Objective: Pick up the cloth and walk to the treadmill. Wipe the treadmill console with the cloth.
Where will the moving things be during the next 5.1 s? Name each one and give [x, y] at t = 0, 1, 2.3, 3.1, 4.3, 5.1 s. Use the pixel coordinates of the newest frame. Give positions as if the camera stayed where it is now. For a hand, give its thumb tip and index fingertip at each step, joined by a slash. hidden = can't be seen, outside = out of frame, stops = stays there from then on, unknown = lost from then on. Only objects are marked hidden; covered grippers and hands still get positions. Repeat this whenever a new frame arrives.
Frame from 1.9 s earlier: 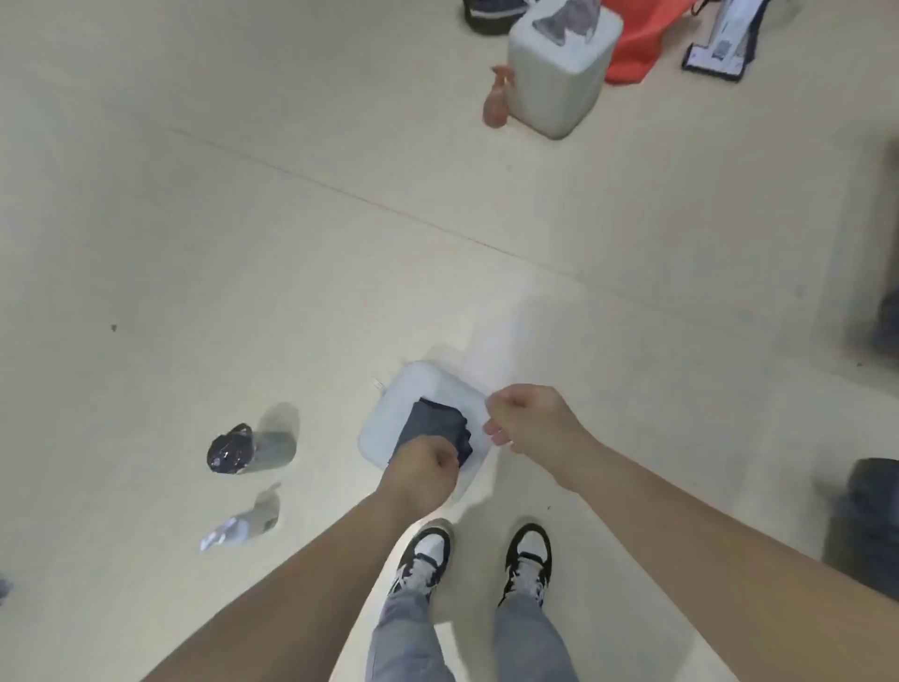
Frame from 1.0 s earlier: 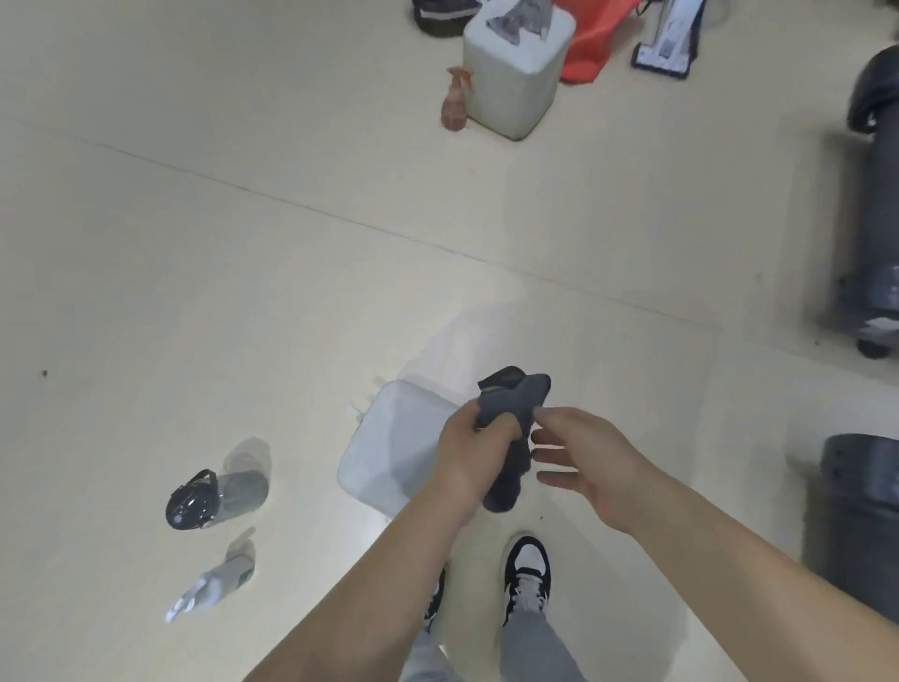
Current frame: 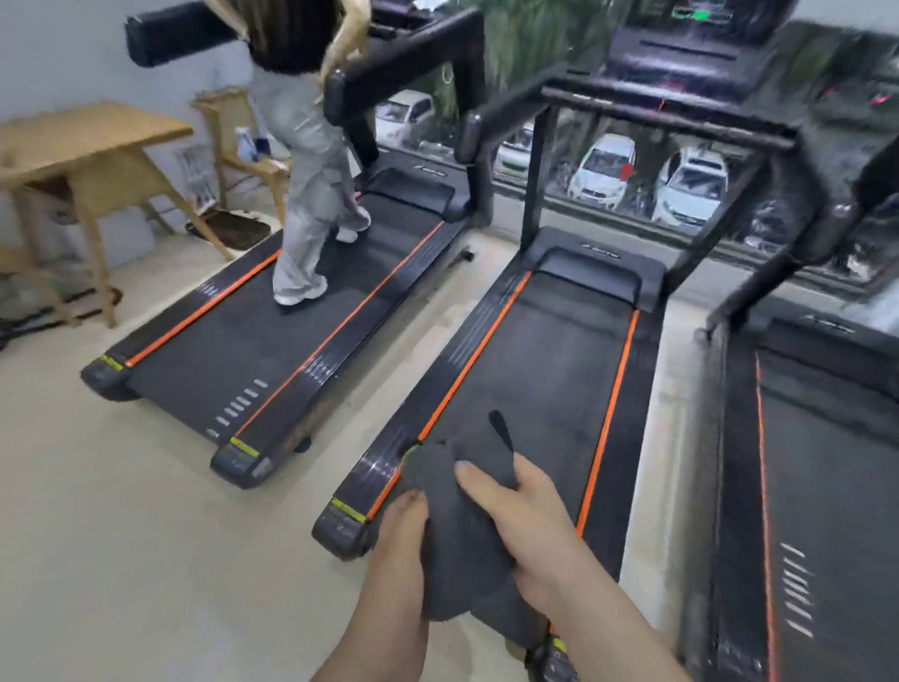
dark gray cloth with green trim: [461, 534] [633, 208] [639, 54] [579, 61] [592, 62] [587, 67]
left hand: [430, 494]/[442, 484] [624, 178]/[639, 191] [630, 40]/[635, 53] [577, 62]/[574, 62] [595, 56]/[589, 64] [588, 62]/[584, 64]
right hand: [456, 469]/[453, 466] [657, 188]/[638, 206] [657, 40]/[654, 40] [592, 65]/[602, 51] [596, 74]/[598, 59] [590, 69]/[598, 57]

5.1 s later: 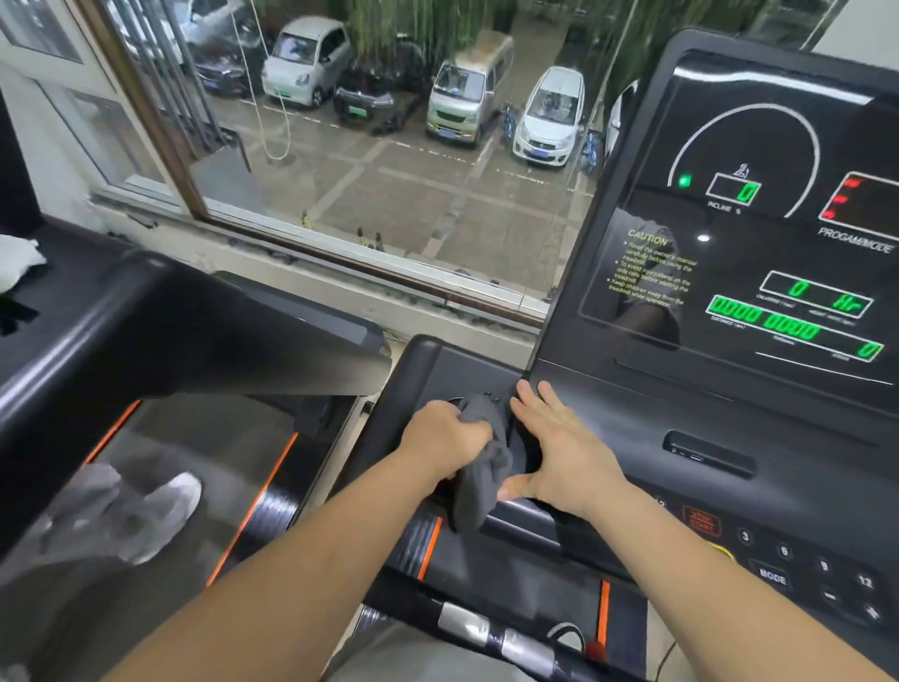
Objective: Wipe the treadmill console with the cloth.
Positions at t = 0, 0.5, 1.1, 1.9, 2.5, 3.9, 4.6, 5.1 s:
dark gray cloth with green trim: [483, 457] [461, 441] [435, 446] [485, 352] [497, 390] [447, 463] [435, 377] [438, 399]
left hand: [484, 429]/[473, 445] [441, 427]/[449, 427] [430, 426]/[427, 414] [486, 378]/[479, 354] [488, 412]/[492, 380] [465, 421]/[458, 423] [432, 401]/[427, 372] [427, 430]/[423, 393]
right hand: [490, 487]/[514, 387] [491, 487]/[513, 388] [490, 487]/[525, 376] [491, 484]/[538, 361] [493, 486]/[537, 362] [491, 483]/[536, 366] [485, 485]/[532, 366] [485, 499]/[487, 382]

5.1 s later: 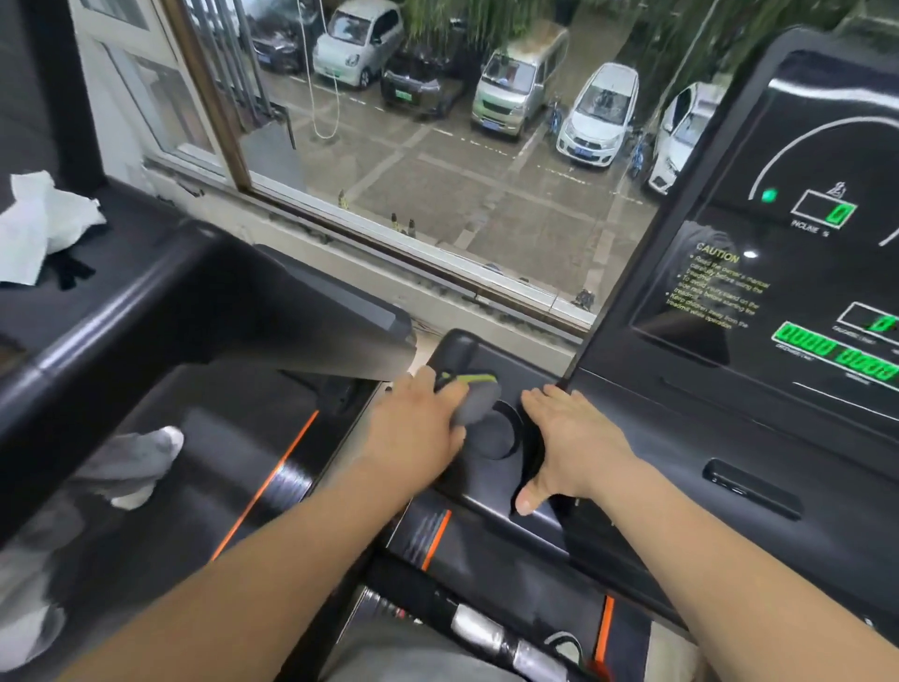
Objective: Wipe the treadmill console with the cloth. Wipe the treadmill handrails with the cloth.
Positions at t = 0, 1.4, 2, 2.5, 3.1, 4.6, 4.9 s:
dark gray cloth with green trim: [472, 398] [469, 411] [438, 524] [371, 513] [374, 526] [367, 524] [382, 466]
left hand: [457, 428]/[456, 390] [465, 439]/[448, 412] [440, 556]/[434, 532] [388, 555]/[356, 494] [381, 573]/[360, 505] [381, 581]/[354, 512] [393, 487]/[368, 449]
right hand: [511, 506]/[522, 386] [513, 504]/[528, 418] [507, 529]/[504, 465] [479, 504]/[484, 485] [463, 503]/[475, 471] [416, 584]/[417, 591] [493, 519]/[504, 482]

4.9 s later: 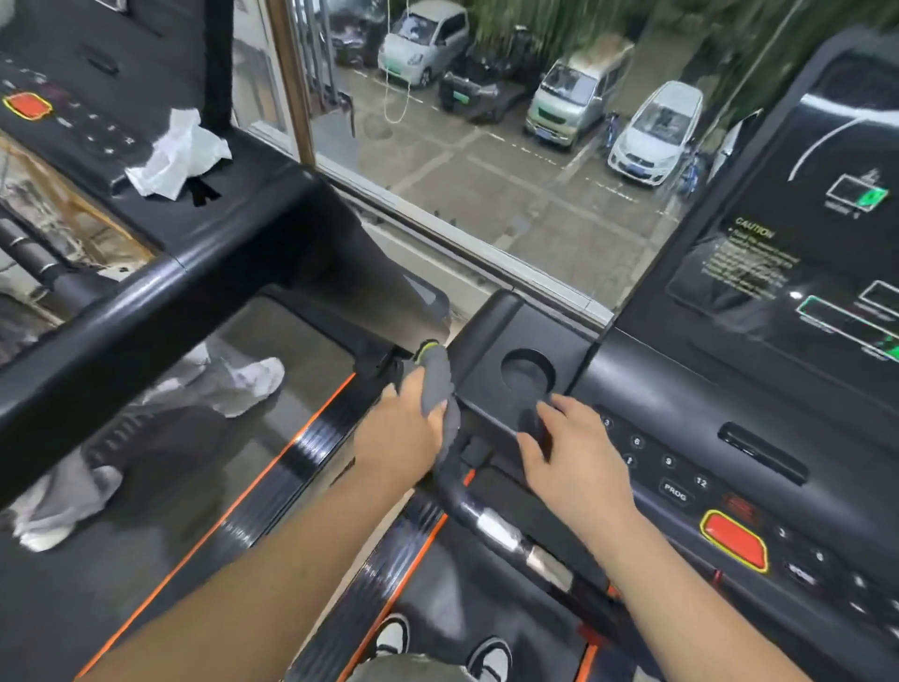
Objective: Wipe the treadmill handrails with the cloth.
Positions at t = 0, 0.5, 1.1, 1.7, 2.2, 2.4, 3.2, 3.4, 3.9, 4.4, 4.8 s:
dark gray cloth with green trim: [433, 384] [499, 436] [446, 388] [517, 400] [465, 472] [467, 468] [390, 430] [433, 370] [385, 402] [257, 562] [290, 497]
left hand: [441, 401]/[422, 370] [475, 466]/[509, 430] [447, 416]/[436, 381] [522, 446]/[507, 399] [504, 497]/[480, 465] [453, 544]/[440, 458] [327, 487]/[337, 439] [332, 475]/[338, 432] [261, 509]/[294, 478] [184, 578]/[228, 541] [131, 654]/[185, 598]
right hand: [525, 432]/[536, 410] [548, 449]/[532, 457] [480, 463]/[463, 464] [571, 483]/[561, 470] [484, 480]/[476, 480] [436, 490]/[447, 455] [387, 455]/[404, 424] [431, 366]/[448, 353] [382, 406]/[396, 388] [251, 563]/[272, 529] [289, 518]/[315, 502]

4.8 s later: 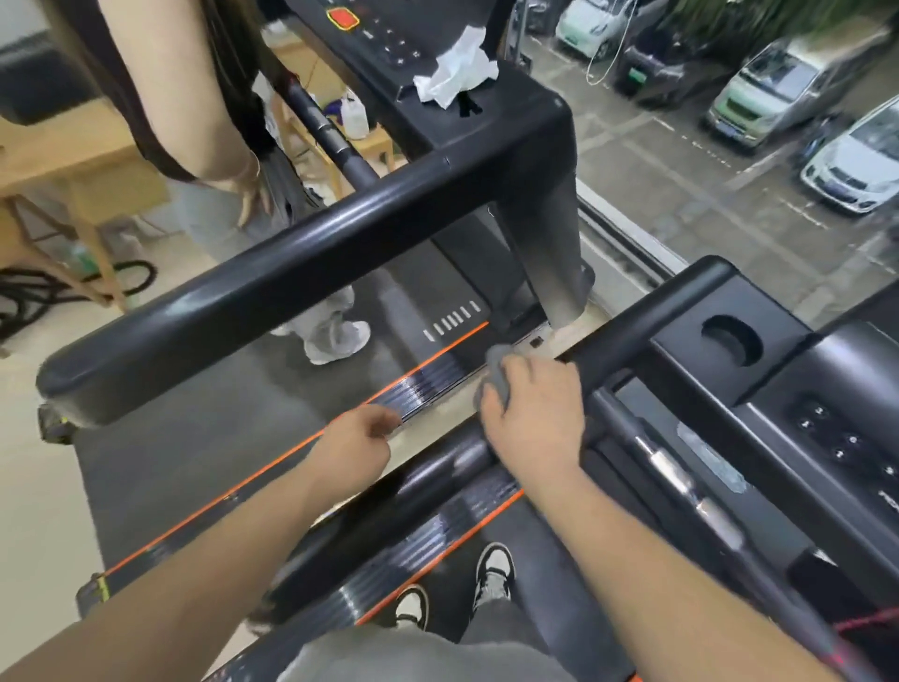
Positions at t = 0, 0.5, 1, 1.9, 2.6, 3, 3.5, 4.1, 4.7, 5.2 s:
dark gray cloth with green trim: [499, 375] [492, 393] [381, 472] [243, 569] [363, 484] [584, 332] [627, 380] [597, 361] [418, 493] [505, 441]
left hand: [363, 449]/[398, 427] [334, 461]/[360, 445] [257, 501]/[283, 481] [204, 536]/[220, 528] [325, 447]/[347, 424] [477, 385]/[491, 363] [515, 380]/[534, 358] [440, 411]/[459, 389] [321, 480]/[349, 454] [260, 528]/[288, 497]
right hand: [497, 391]/[516, 387] [491, 402]/[518, 393] [382, 474]/[405, 450] [235, 581]/[275, 547] [345, 494]/[381, 468] [593, 341]/[610, 330] [628, 352]/[629, 382] [597, 368]/[616, 381] [393, 493]/[431, 512] [479, 419]/[532, 457]

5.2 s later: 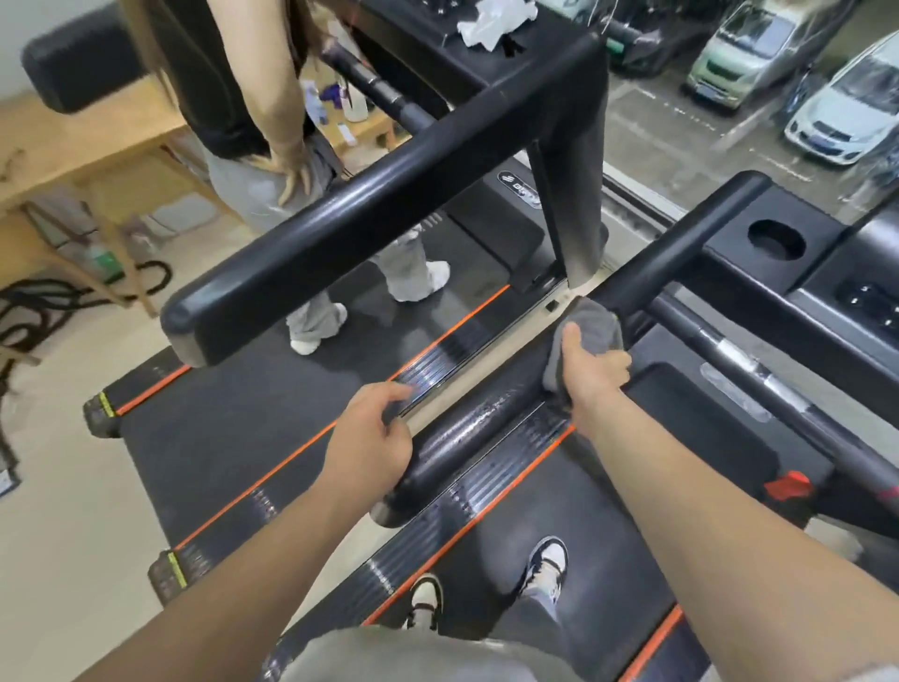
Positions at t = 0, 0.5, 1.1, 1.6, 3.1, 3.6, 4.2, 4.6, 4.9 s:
dark gray cloth with green trim: [586, 342] [432, 463] [407, 513] [497, 425] [474, 396] [444, 475] [732, 448] [756, 310] [723, 298]
left hand: [390, 422]/[411, 394] [355, 453]/[375, 421] [309, 498]/[326, 465] [311, 494]/[331, 459] [320, 488]/[334, 453] [381, 470]/[401, 447] [770, 416]/[759, 412] [788, 251]/[775, 264] [725, 351]/[717, 337]
right hand: [565, 319]/[608, 358] [431, 428]/[479, 463] [433, 470]/[400, 490] [486, 385]/[507, 437] [461, 427]/[462, 402] [424, 487]/[424, 468] [762, 384]/[741, 402] [826, 387]/[843, 379] [807, 424]/[824, 390]

